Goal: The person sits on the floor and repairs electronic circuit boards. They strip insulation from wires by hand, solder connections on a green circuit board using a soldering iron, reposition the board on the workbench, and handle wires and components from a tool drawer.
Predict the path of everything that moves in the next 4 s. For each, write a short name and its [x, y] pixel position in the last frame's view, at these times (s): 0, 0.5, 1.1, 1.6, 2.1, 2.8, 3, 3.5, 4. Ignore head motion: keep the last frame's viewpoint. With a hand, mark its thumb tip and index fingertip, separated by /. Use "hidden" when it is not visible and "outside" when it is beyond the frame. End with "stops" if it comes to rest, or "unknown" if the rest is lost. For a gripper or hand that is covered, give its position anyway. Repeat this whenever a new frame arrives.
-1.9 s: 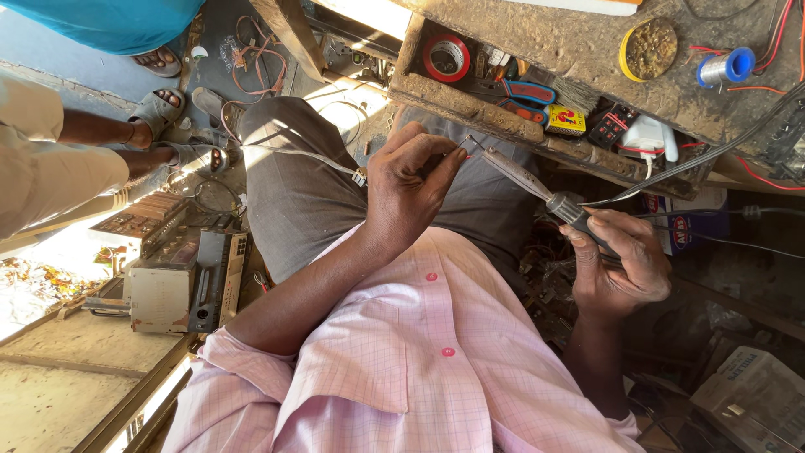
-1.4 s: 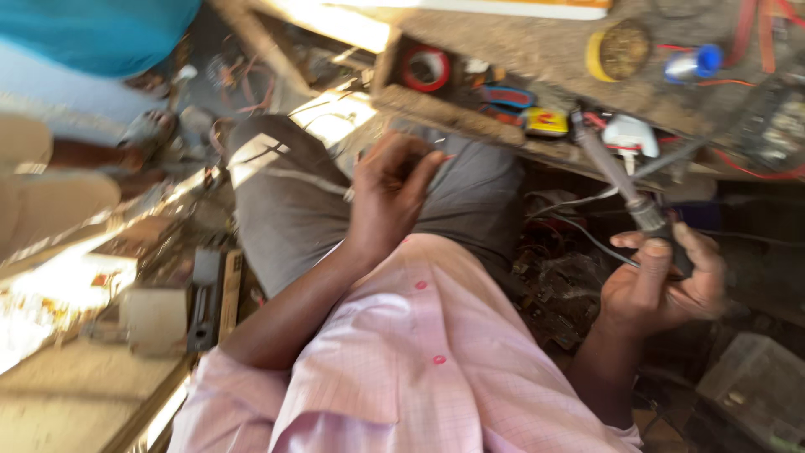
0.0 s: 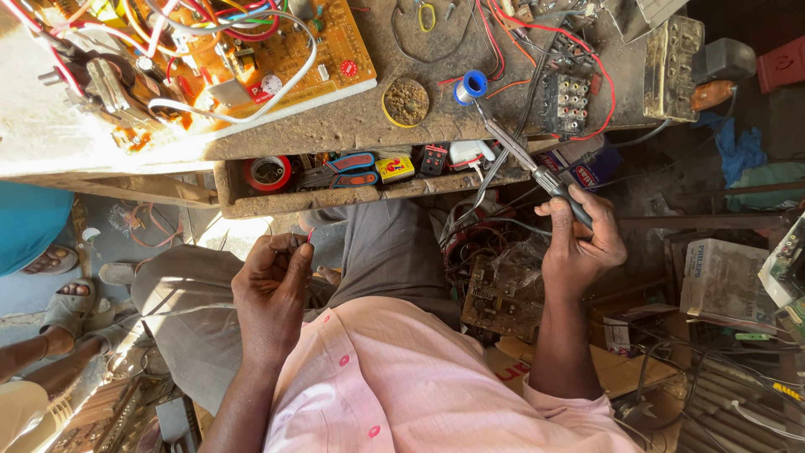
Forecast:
soldering iron: [541, 175] [525, 181] [395, 233] [380, 232] [382, 233] [381, 228] [380, 227] [377, 229] [378, 234]
grey cord with stripped wire ends: [208, 306] [200, 289] [173, 296] [169, 295] [162, 292] [161, 292] [159, 292] [153, 293] [151, 296]
left hand: [305, 248]/[304, 246] [301, 221]/[302, 225] [289, 223]/[291, 217] [286, 224]/[287, 214] [284, 226]/[278, 219] [280, 228]/[275, 218] [278, 227]/[276, 217] [275, 226]/[270, 216] [276, 231]/[269, 222]
right hand: [559, 199]/[570, 188] [544, 201]/[553, 190] [415, 245]/[425, 233] [398, 246]/[407, 234] stops

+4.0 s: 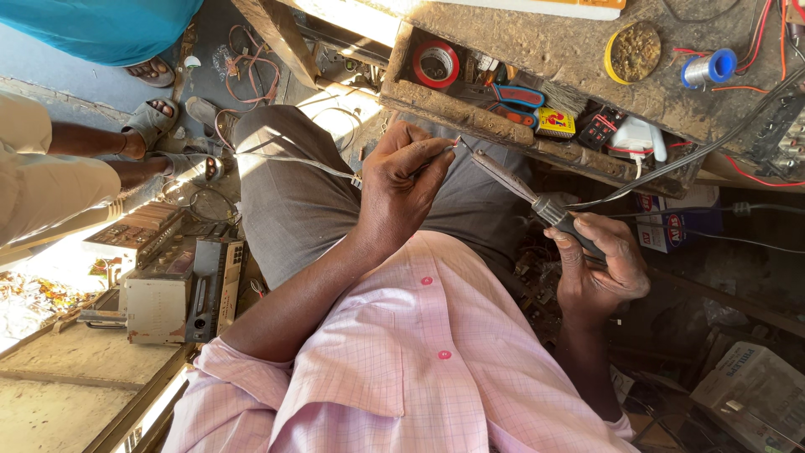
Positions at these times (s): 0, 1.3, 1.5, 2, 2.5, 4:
soldering iron: [545, 206] [579, 221] [695, 231] outside outside outside
grey cord with stripped wire ends: [316, 164] [307, 181] [300, 188] [300, 201] [249, 165] [231, 127]
large green and orange circuit board: [541, 6] [541, 6] [541, 6] [541, 6] [541, 6] outside
left hand: [451, 156]/[451, 144] [441, 168]/[446, 164] [439, 168]/[445, 168] [399, 183]/[404, 180] [342, 148]/[346, 154] [326, 10]/outside
right hand: [559, 227]/[578, 218] [600, 246]/[618, 234] [713, 277]/[731, 264] outside outside [471, 75]/[487, 47]

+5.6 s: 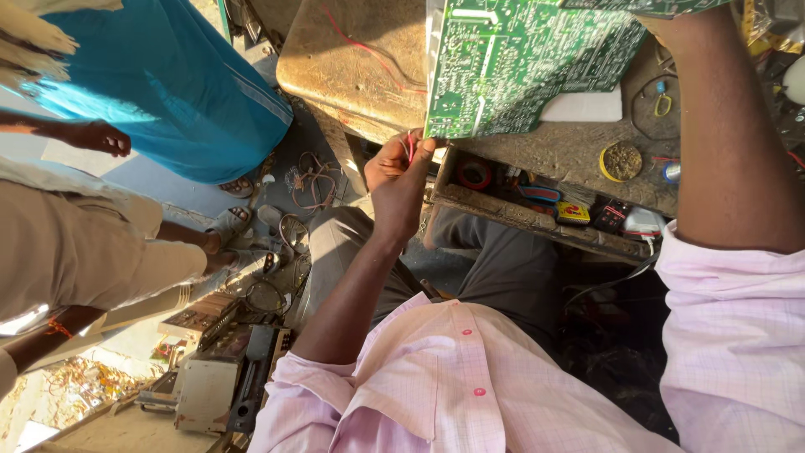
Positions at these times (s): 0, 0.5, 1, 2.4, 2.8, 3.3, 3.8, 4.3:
grey cord with stripped wire ends: [409, 148] [409, 138] [420, 137] [427, 142] [431, 135] [428, 134] [433, 131] [436, 128]
left hand: [429, 142]/[431, 130] [406, 143]/[411, 132] [421, 145]/[427, 138] [429, 141]/[430, 123] [435, 139]/[431, 129] [436, 137]/[433, 127] [437, 136]/[435, 130] [440, 133]/[437, 133]

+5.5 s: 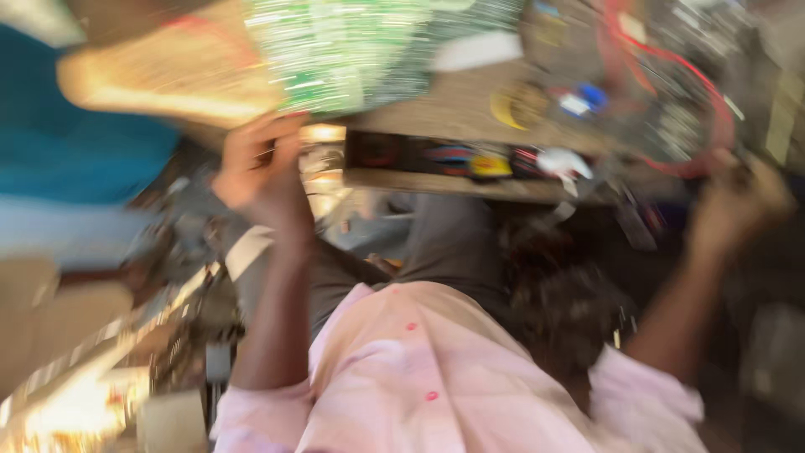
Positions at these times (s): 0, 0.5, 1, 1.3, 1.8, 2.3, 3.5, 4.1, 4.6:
soldering iron: [738, 170] [606, 164] [387, 155] [360, 138] [361, 131] [349, 137] [335, 145] [401, 150] [682, 109]
grey cord with stripped wire ends: hidden [268, 101] [253, 105] [239, 94] [243, 91] [252, 91] [252, 84] [270, 87] [273, 77]
left hand: [292, 129]/[287, 123] [273, 108]/[274, 115] [258, 110]/[259, 117] [244, 102]/[249, 112] [249, 100]/[251, 108] [260, 99]/[262, 108] [259, 94]/[261, 102] [278, 95]/[278, 106] [279, 85]/[282, 96]

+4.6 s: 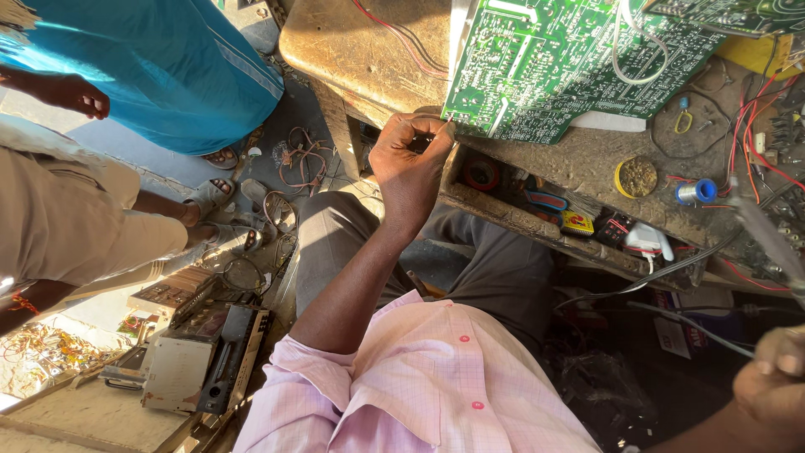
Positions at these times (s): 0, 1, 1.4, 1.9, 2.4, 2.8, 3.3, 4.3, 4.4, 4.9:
soldering iron: [782, 254] [748, 273] [738, 274] [733, 272] [678, 245] [576, 190] [529, 167] [521, 164] [518, 166] [511, 171]
grey cord with stripped wire ends: [445, 120] [445, 130] [446, 134] [447, 134] [443, 130] [435, 125] stops
left hand: [447, 127]/[444, 136] [437, 157]/[443, 137] [451, 150]/[445, 138] [452, 148]/[447, 138] [450, 140]/[446, 135] [440, 133]/[439, 134] [433, 132]/[430, 132] [435, 135]/[429, 137] stops
right hand: [803, 335]/[797, 332] [774, 311]/[760, 339] [768, 308]/[767, 302] [764, 306]/[752, 317] [704, 268]/[717, 257] [596, 204]/[610, 191] [545, 182]/[562, 169] [534, 175]/[555, 155] [529, 179]/[549, 158] [521, 190]/[535, 170]

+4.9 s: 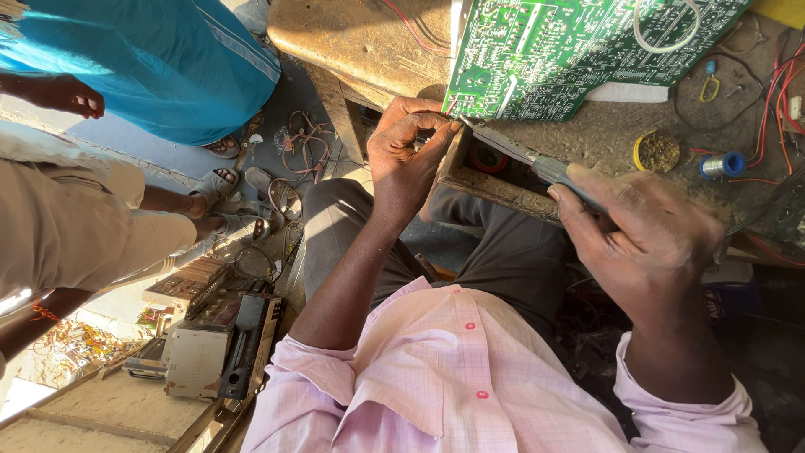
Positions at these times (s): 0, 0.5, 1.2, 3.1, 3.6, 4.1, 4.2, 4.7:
soldering iron: [548, 169] [542, 177] [544, 190] hidden hidden hidden hidden hidden
grey cord with stripped wire ends: [449, 113] [448, 114] [456, 114] hidden [475, 135] [472, 122] hidden hidden
large green and orange circuit board: [582, 44] [582, 44] [582, 44] [582, 44] [582, 44] [622, 7] [621, 15] [620, 21]
left hand: [457, 127]/[453, 125] [456, 127]/[452, 126] [462, 126]/[456, 128] [463, 157]/[462, 153] [477, 147]/[477, 119] [469, 128]/[469, 86] [463, 126]/[470, 66] [456, 112]/[478, 71]
right hand: [561, 189]/[579, 168] [554, 202]/[569, 180] [548, 216]/[561, 198] unknown

